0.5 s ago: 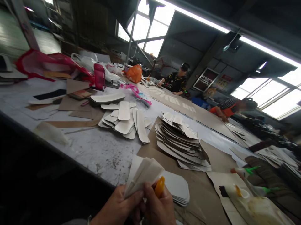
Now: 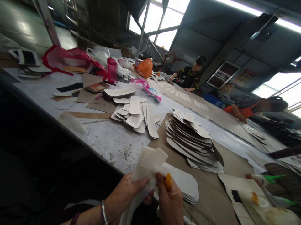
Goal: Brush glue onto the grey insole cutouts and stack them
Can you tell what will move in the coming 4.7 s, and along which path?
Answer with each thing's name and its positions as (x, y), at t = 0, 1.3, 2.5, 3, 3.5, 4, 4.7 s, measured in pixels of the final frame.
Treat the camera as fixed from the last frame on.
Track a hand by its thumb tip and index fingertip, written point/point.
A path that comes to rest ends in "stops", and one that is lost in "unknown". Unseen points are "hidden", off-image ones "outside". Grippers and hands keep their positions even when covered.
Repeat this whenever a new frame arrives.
yellow-handled glue brush: (167, 186) (162, 161) (156, 160) (199, 185) (194, 180) (197, 179) (207, 196)
bundle of white fabric strips: (142, 178) (134, 158) (132, 163) (134, 162) (134, 162) (135, 163) (133, 157)
grey insole cutout: (178, 179) (178, 179) (178, 179) (178, 179) (178, 179) (178, 179) (172, 166)
white fabric strip: hidden (172, 181) (173, 185) (166, 171) stops
left hand: (151, 178)/(152, 182) (147, 153)/(142, 160) (146, 160)/(144, 160) (148, 159)/(140, 164) (148, 159)/(139, 166) (148, 158)/(139, 167) (144, 157)/(136, 163)
right hand: (159, 174)/(157, 184) (155, 163)/(159, 167) (152, 165)/(153, 166) (193, 183)/(192, 189) (190, 179)/(191, 182) (194, 177)/(196, 183) (196, 176)/(193, 183)

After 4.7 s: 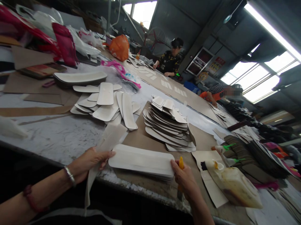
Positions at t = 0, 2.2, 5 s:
yellow-handled glue brush: (181, 175) (166, 155) (170, 170)
bundle of white fabric strips: (102, 156) hidden (113, 158)
grey insole cutout: (142, 161) hidden (111, 89)
white fabric strip: (142, 161) hidden (111, 89)
right hand: (172, 159)/(169, 165) (159, 145)/(158, 150) (173, 163)/(168, 168)

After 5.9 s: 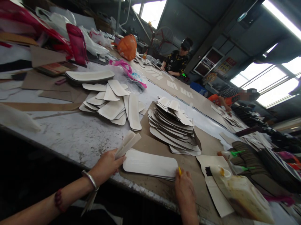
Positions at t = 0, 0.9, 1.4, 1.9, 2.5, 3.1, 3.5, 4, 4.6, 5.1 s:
yellow-handled glue brush: (180, 173) (177, 177) (177, 177) (172, 179) (166, 173) (168, 178) (166, 178) (181, 178) (164, 181) (164, 180)
bundle of white fabric strips: (117, 157) (111, 163) (114, 160) (114, 163) stops
left hand: (127, 157)/(125, 158) (123, 159)/(122, 161) (127, 159)/(120, 165) (126, 160)/(121, 167) (123, 162)/(124, 166) (123, 163)/(118, 170) stops
right hand: (180, 170)/(177, 170) (175, 175)/(173, 172) (176, 174)/(174, 172) (185, 173)/(169, 172) (165, 167)/(163, 171) (169, 175)/(165, 175) (167, 174)/(164, 175) (180, 173)/(178, 176) (163, 177)/(159, 177) (162, 172)/(158, 175)

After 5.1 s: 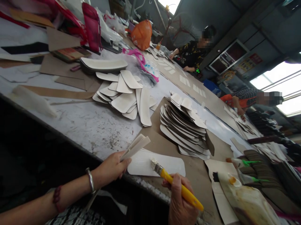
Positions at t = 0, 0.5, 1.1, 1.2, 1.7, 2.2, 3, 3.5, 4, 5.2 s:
yellow-handled glue brush: (175, 184) (190, 182) (194, 185) (193, 185) (177, 187) (155, 177) (150, 188) (152, 188) (151, 205) (149, 154)
bundle of white fabric strips: (126, 157) (126, 157) (125, 158) (125, 158) (124, 158) (123, 163) (125, 173) (122, 176) (122, 184) (116, 162)
white fabric strip: hidden hidden hidden hidden hidden hidden hidden (144, 163) (147, 179) (143, 157)
left hand: (134, 158)/(129, 165) (136, 161)/(130, 165) (135, 162)/(131, 164) (135, 162)/(131, 164) (134, 159)/(131, 163) (135, 159)/(134, 172) (136, 169)/(138, 176) (137, 169)/(139, 173) unknown
right hand: (174, 175)/(169, 177) (190, 177)/(186, 180) (191, 181)/(189, 180) (190, 181)/(189, 179) (182, 179)/(173, 182) (152, 161)/(149, 165) (147, 164)/(144, 179) (145, 166)/(143, 180) (156, 172)/(155, 169) (145, 161)/(151, 162)

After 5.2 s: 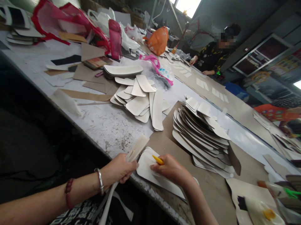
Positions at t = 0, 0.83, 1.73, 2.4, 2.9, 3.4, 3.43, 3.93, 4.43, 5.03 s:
yellow-handled glue brush: (159, 161) (157, 161) (157, 160) (154, 160) (155, 162) (190, 188) (192, 191) (190, 186) stops
bundle of white fabric strips: (126, 164) (126, 162) (134, 155) (134, 157) (134, 158) (124, 156) (124, 157) (123, 159) (125, 159) (125, 159)
white fabric strip: (153, 164) (152, 164) (161, 176) (162, 177) (163, 179) (158, 173) (158, 173) (153, 172) stops
left hand: (138, 165)/(133, 167) (136, 164)/(132, 168) (148, 158)/(146, 157) (145, 158)/(144, 158) (146, 159)/(145, 158) (140, 161)/(137, 158) (139, 162)/(136, 158) (138, 160)/(128, 163) (139, 161)/(125, 165) (139, 162)/(127, 164)
right hand: (155, 168)/(160, 171) (151, 168)/(157, 171) (151, 165)/(153, 167) (150, 167)/(151, 167) (150, 167)/(152, 168) (180, 187)/(183, 195) (183, 189)/(185, 197) (186, 184)/(186, 187) (185, 185)/(185, 187) (184, 186)/(185, 188)

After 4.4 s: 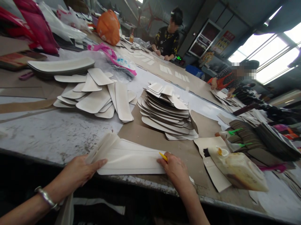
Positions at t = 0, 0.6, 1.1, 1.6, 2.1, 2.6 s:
yellow-handled glue brush: (165, 158) (165, 159) (180, 165) (178, 184) (188, 167) (139, 149)
bundle of white fabric strips: (89, 161) (91, 161) (87, 163) (72, 170) (89, 159) (98, 158)
grey insole cutout: (131, 162) (131, 162) (133, 165) (125, 167) (139, 158) (141, 157)
white fabric strip: (131, 161) (132, 161) (135, 162) (130, 165) (140, 157) (141, 157)
left hand: (108, 157)/(93, 168) (108, 157)/(97, 166) (107, 157)/(89, 171) (98, 160)/(74, 177) (111, 153)/(93, 166) (117, 152)/(106, 160)
right hand: (161, 159)/(163, 160) (160, 160)/(163, 161) (177, 162)/(175, 168) (164, 164)/(168, 168) (176, 156)/(178, 163) (133, 140)/(132, 140)

